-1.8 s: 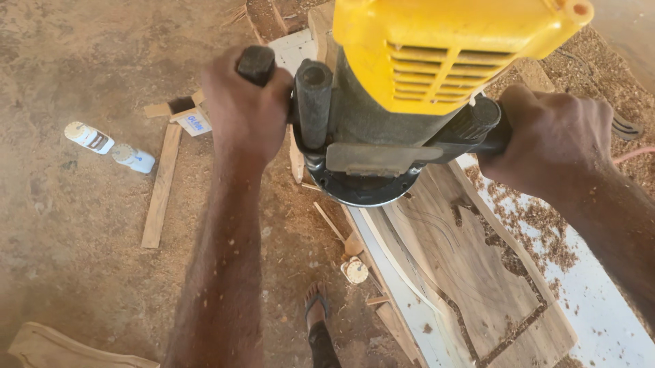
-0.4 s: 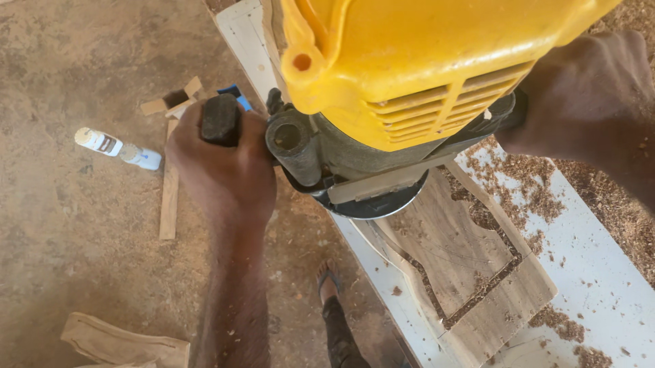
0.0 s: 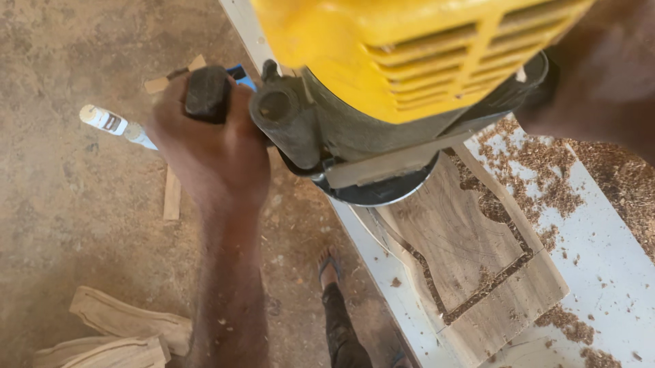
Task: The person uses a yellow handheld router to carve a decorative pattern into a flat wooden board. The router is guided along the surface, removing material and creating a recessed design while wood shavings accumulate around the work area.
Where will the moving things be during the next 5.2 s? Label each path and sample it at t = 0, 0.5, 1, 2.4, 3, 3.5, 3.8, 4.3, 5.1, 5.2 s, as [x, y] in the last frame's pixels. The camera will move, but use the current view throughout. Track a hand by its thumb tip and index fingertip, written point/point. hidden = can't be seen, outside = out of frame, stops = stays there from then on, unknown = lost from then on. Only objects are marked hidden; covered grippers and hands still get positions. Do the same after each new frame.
yellow and black handheld router: [394, 92] [327, 76] [269, 65] [240, 62] [231, 47] [223, 45] [226, 34] [231, 48] stops
left hand: [233, 89]/[229, 115] [211, 65]/[213, 105] [197, 66]/[201, 84] [170, 88]/[132, 67] [164, 86]/[94, 46] [121, 76]/[80, 37] [169, 66]/[129, 37] [183, 81]/[148, 64] [172, 72]/[124, 45] [171, 71]/[121, 43]
right hand: [528, 87]/[516, 60] [487, 70]/[508, 46] [473, 84]/[485, 54] [426, 93]/[444, 73] [418, 88]/[438, 68] [416, 76]/[431, 59] [414, 76]/[427, 55] [424, 75]/[425, 52] [423, 75]/[432, 53] [424, 75]/[431, 51]

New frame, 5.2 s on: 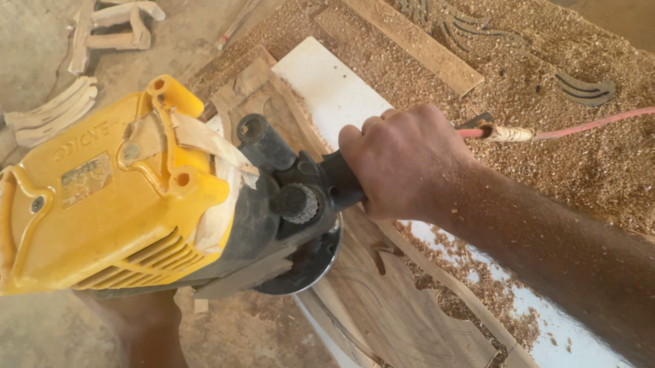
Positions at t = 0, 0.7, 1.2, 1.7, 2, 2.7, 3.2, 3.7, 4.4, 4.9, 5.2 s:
yellow and black handheld router: [189, 199] [187, 194] [187, 192] [185, 189] [188, 187] [192, 182] [196, 179] [198, 177] [198, 176] [188, 180] [188, 182]
left hand: [143, 230]/[102, 214] [131, 238]/[87, 216] [147, 227]/[107, 209] [146, 218]/[127, 207] [141, 216]/[126, 204] [133, 220]/[134, 202] [130, 212]/[141, 201] [133, 210]/[142, 198] [125, 211]/[142, 201] [125, 213]/[133, 203] [127, 215]/[136, 202]
right hand: [376, 175]/[376, 154] [372, 174]/[375, 155] [371, 175]/[376, 156] [370, 172]/[377, 157] [375, 172]/[376, 154] [375, 172]/[377, 153] [381, 171]/[377, 149] [377, 170]/[378, 150] [369, 171]/[372, 149] [363, 169]/[368, 153] [367, 165]/[367, 152]

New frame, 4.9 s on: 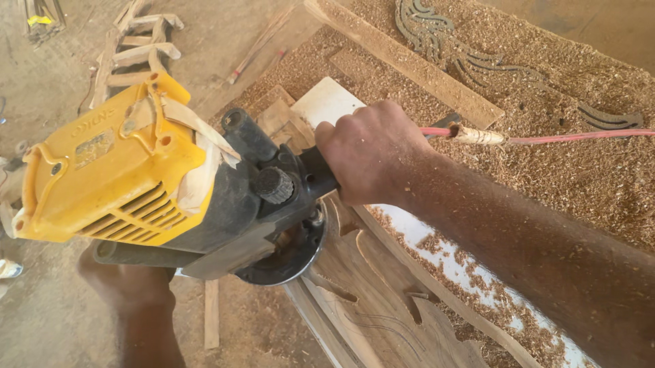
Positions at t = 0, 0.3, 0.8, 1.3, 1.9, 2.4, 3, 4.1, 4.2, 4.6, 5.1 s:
yellow and black handheld router: [186, 179] [187, 180] [198, 174] [205, 176] [214, 175] [218, 173] [225, 171] [230, 174] stops
left hand: [128, 209]/[137, 203] [129, 210]/[140, 201] [132, 203]/[148, 201] [140, 205]/[151, 194] [147, 196]/[153, 193] [151, 195]/[155, 192] [152, 191]/[153, 182] [157, 195]/[154, 187] [156, 195]/[152, 185] [158, 196]/[154, 189] [151, 200]/[149, 192]
right hand: [351, 171]/[354, 156] [354, 167]/[354, 155] [358, 169]/[356, 151] [364, 171]/[364, 152] [371, 173]/[372, 153] [366, 174]/[374, 154] [369, 175]/[374, 153] [376, 172]/[375, 153] stops

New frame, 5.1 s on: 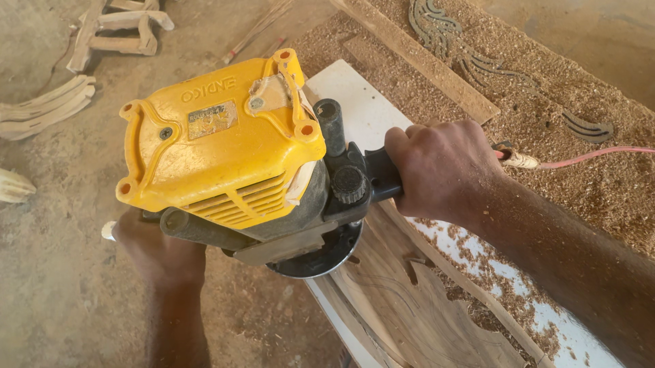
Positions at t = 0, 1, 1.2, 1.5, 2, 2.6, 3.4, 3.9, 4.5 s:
yellow and black handheld router: [268, 169] [263, 179] [261, 182] [260, 186] [272, 187] [289, 170] [267, 142] [296, 149] [305, 154]
left hand: [188, 183]/[181, 174] [190, 189]/[184, 183] [192, 190]/[183, 182] [194, 193]/[179, 181] [193, 194]/[186, 190] [186, 187]/[186, 196] [166, 167]/[163, 173] [182, 182]/[184, 194] [188, 183]/[188, 198]
right hand: [410, 181]/[408, 160] [406, 182]/[404, 161] [406, 183]/[402, 161] [400, 180]/[397, 160] [400, 182]/[398, 162] [402, 174]/[403, 157] [375, 156]/[374, 140] [400, 156]/[402, 146] [404, 160]/[405, 143]

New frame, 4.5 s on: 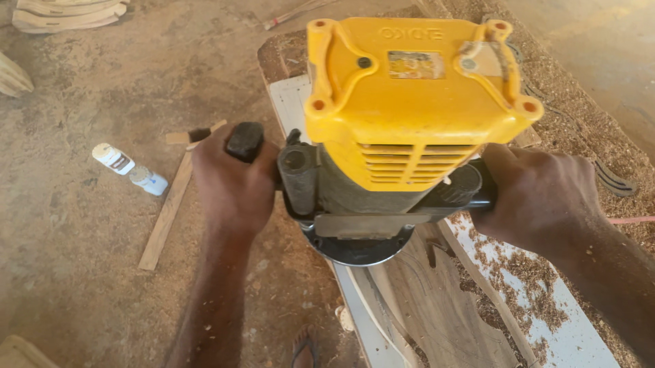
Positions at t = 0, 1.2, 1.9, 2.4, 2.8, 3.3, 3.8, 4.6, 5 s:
yellow and black handheld router: [394, 151] [360, 133] [347, 111] [353, 122] [350, 84] [342, 69] [345, 66] [350, 77] [348, 70]
left hand: [266, 144]/[262, 160] [267, 122]/[251, 152] [254, 104]/[252, 114] [253, 112]/[252, 117] [252, 80]/[248, 93] [248, 65]/[246, 77] [247, 61]/[243, 70] [248, 62]/[244, 73] [251, 56]/[246, 66]
right hand: [483, 188]/[489, 171] [463, 171]/[482, 167] [458, 162]/[463, 149] [458, 174]/[463, 161] [443, 143]/[452, 132] [437, 129]/[444, 121] [433, 125]/[441, 115] [429, 115]/[440, 106] [429, 112]/[437, 104]

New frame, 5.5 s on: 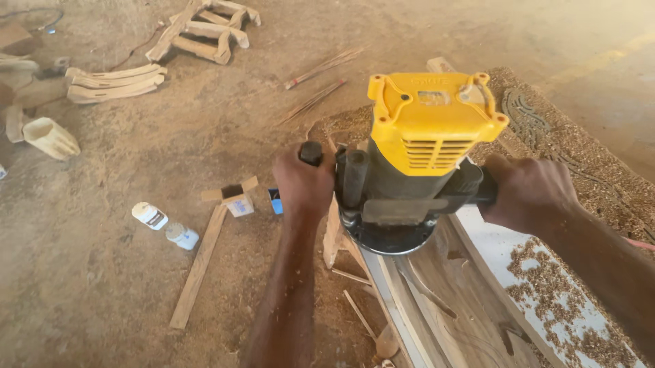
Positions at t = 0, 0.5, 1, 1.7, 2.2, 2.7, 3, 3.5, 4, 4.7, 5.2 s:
yellow and black handheld router: [414, 166] [426, 160] [415, 174] [405, 167] [397, 164] [400, 160] [407, 156] [422, 151] [430, 144] [423, 158] [418, 166]
left hand: [325, 153]/[321, 165] [336, 152]/[329, 158] [323, 166]/[321, 174] [299, 179]/[296, 192] [292, 176]/[289, 188] [296, 169]/[291, 183] [301, 161]/[300, 175] [318, 149]/[315, 158] [327, 133]/[319, 142] [307, 153]/[303, 165] [297, 166]/[294, 181]
right hand: [486, 194]/[493, 186] [491, 194]/[504, 186] [491, 210]/[498, 200] [484, 180]/[496, 184] [482, 175]/[480, 169] [481, 173]/[491, 168] [482, 171]/[499, 172] [502, 191]/[511, 185] [507, 199]/[521, 195] [499, 185]/[502, 168] [496, 186]/[498, 172]

